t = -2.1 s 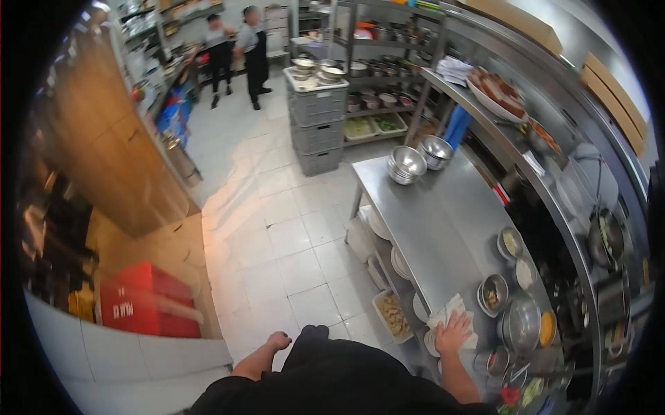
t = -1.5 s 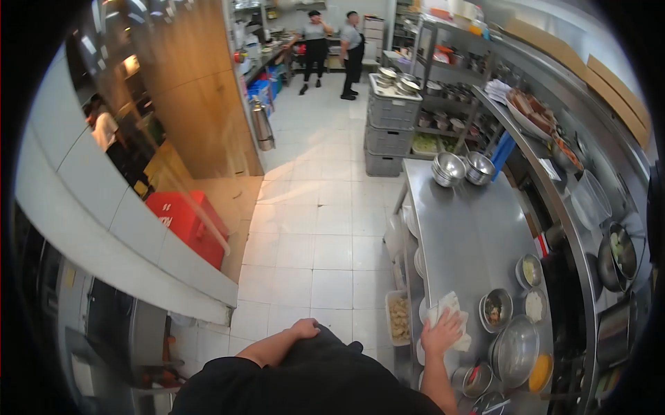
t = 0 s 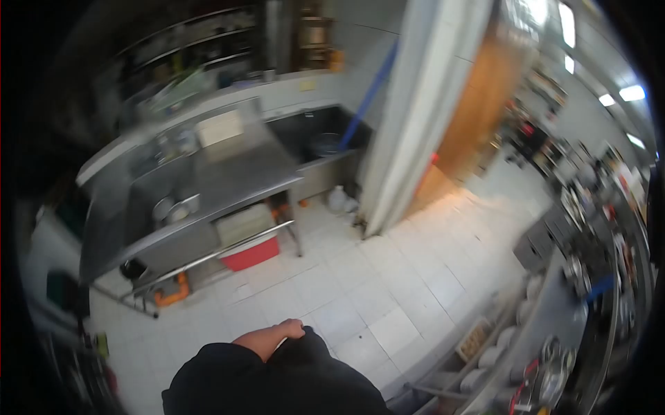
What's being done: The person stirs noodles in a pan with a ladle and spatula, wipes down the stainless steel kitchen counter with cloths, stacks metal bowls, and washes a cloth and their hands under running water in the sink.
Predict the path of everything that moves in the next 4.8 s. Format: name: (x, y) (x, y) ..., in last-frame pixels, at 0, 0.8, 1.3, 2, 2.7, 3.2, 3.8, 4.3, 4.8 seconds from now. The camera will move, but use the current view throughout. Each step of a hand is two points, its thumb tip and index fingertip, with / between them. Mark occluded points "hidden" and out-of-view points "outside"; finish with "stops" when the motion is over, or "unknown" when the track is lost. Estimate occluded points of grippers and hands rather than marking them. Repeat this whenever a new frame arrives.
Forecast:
white cloth: hidden hidden hidden (111, 226) (101, 201) (140, 165) (155, 188) (160, 181) (164, 165)

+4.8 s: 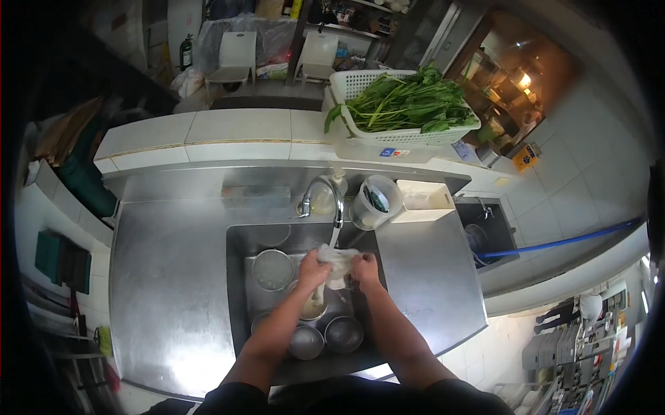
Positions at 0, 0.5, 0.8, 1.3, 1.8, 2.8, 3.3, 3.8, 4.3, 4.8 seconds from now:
white cloth: (337, 266) (327, 276) (331, 272) (338, 263) (332, 261) (321, 257) (325, 267) (328, 277) (331, 286) (341, 312)
left hand: (331, 262)/(327, 253) (332, 287)/(329, 250) (326, 267)/(323, 243) (331, 274)/(334, 233) (330, 269)/(327, 257) (322, 269)/(320, 253) (322, 269)/(320, 258) (323, 271)/(319, 260) (338, 296)/(336, 297) (347, 320)/(340, 321)
right hand: (352, 252)/(353, 247) (319, 249)/(313, 252) (324, 246)/(332, 249) (338, 242)/(329, 247) (320, 255)/(325, 254) (324, 266)/(324, 254) (328, 268)/(329, 257) (329, 270)/(332, 259) (335, 282)/(333, 275) (340, 302)/(341, 298)

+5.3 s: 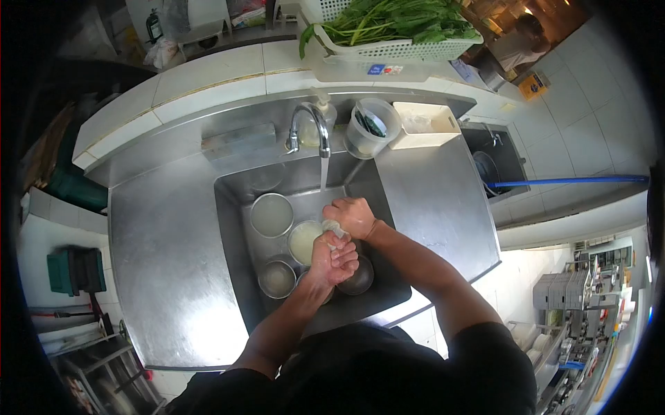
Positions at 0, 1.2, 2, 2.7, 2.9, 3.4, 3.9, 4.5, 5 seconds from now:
white cloth: (334, 228) (326, 212) (330, 199) (326, 219) (330, 217) (321, 214) (332, 209) (328, 198) (324, 208)
left hand: (339, 239)/(338, 242) (330, 209)/(327, 202) (331, 205)/(329, 210) (340, 170)/(337, 156) (321, 221)/(330, 176) (321, 207)/(315, 188) (334, 216)/(330, 216) (332, 205)/(328, 208) (337, 195)/(334, 164)
right hand: (331, 221)/(333, 213) (331, 201)/(332, 191) (327, 199)/(324, 187) (320, 205)/(318, 213) (320, 204)/(315, 205) (321, 201)/(322, 191) (328, 199)/(327, 190) (325, 202)/(324, 190) (319, 226)/(321, 221)

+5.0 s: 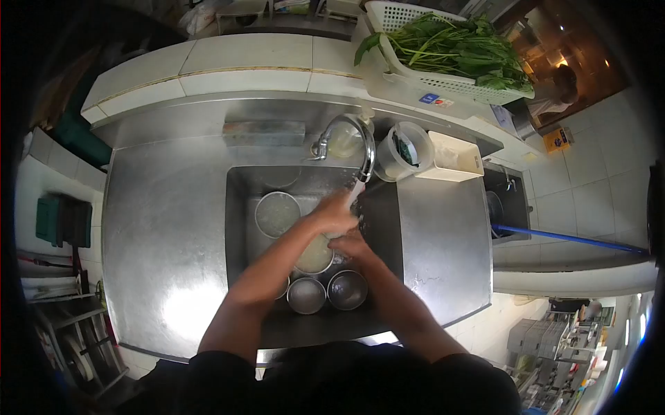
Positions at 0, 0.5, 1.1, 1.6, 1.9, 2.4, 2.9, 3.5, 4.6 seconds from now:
white cloth: (343, 227) (336, 237) (353, 225) (347, 244) (345, 253) (358, 240) hidden hidden (320, 237)
left hand: (357, 216)/(361, 184) (347, 228)/(346, 221) (355, 233)/(354, 235) (362, 205)/(360, 209) (356, 218)/(353, 183) (337, 222)/(340, 210) (329, 217)/(325, 207) (333, 221)/(325, 209) (326, 224)/(322, 230)
right hand: (329, 240)/(331, 235) (342, 213)/(343, 205) (346, 211)/(349, 201) (332, 230)/(339, 222) (334, 239)/(335, 241) (339, 240)/(336, 229) (332, 208)/(334, 200) (338, 220)/(339, 210) (324, 208)/(327, 205)

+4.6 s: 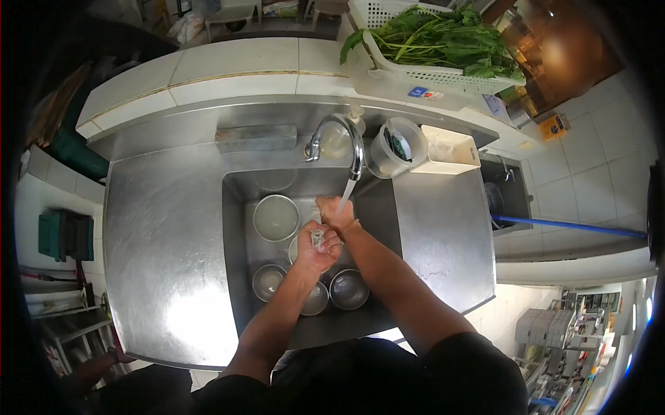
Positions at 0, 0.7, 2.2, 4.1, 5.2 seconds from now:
white cloth: (317, 238) (284, 254) hidden hidden (340, 240)
left hand: (321, 224)/(317, 230) (296, 258)/(296, 261) (329, 224)/(325, 214) (322, 182)/(332, 192) (352, 229)/(351, 230)
right hand: (320, 209)/(323, 205) (326, 198)/(309, 212) (337, 228)/(339, 215) (308, 250)/(296, 252) (353, 216)/(341, 202)

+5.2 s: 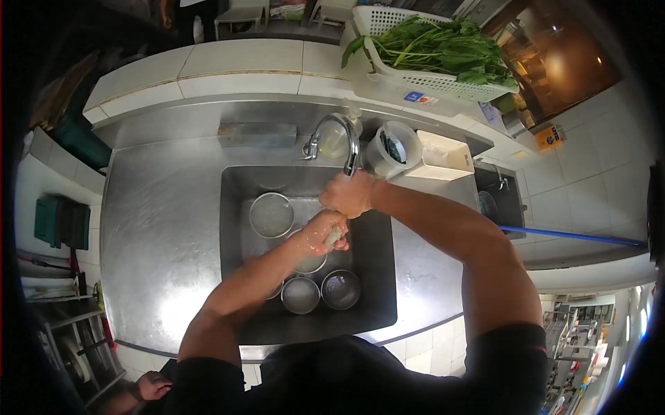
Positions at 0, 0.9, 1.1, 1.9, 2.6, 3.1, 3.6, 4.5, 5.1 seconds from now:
white cloth: (334, 234) (321, 213) (340, 208) (351, 232) (364, 293) (425, 249) (422, 241) stops
green scouring pad: (393, 145) (393, 145) (393, 145) (393, 145) (393, 145) (393, 145) (395, 146) (382, 179) (323, 194)
left hand: (346, 223)/(344, 225) (327, 207)/(326, 213) (340, 198)/(339, 203) (367, 197)/(362, 211) (337, 173)/(354, 193) (342, 186)/(347, 208) (348, 202)/(339, 204) (349, 179)/(356, 181) (310, 188)/(334, 190)
right hand: (347, 212)/(336, 198) (318, 199)/(316, 192) (327, 198)/(325, 190) (344, 225)/(346, 216) (353, 299)/(360, 303) (407, 254)/(411, 256) (404, 146)/(403, 135) (401, 161)/(400, 157) (321, 177)/(318, 178)

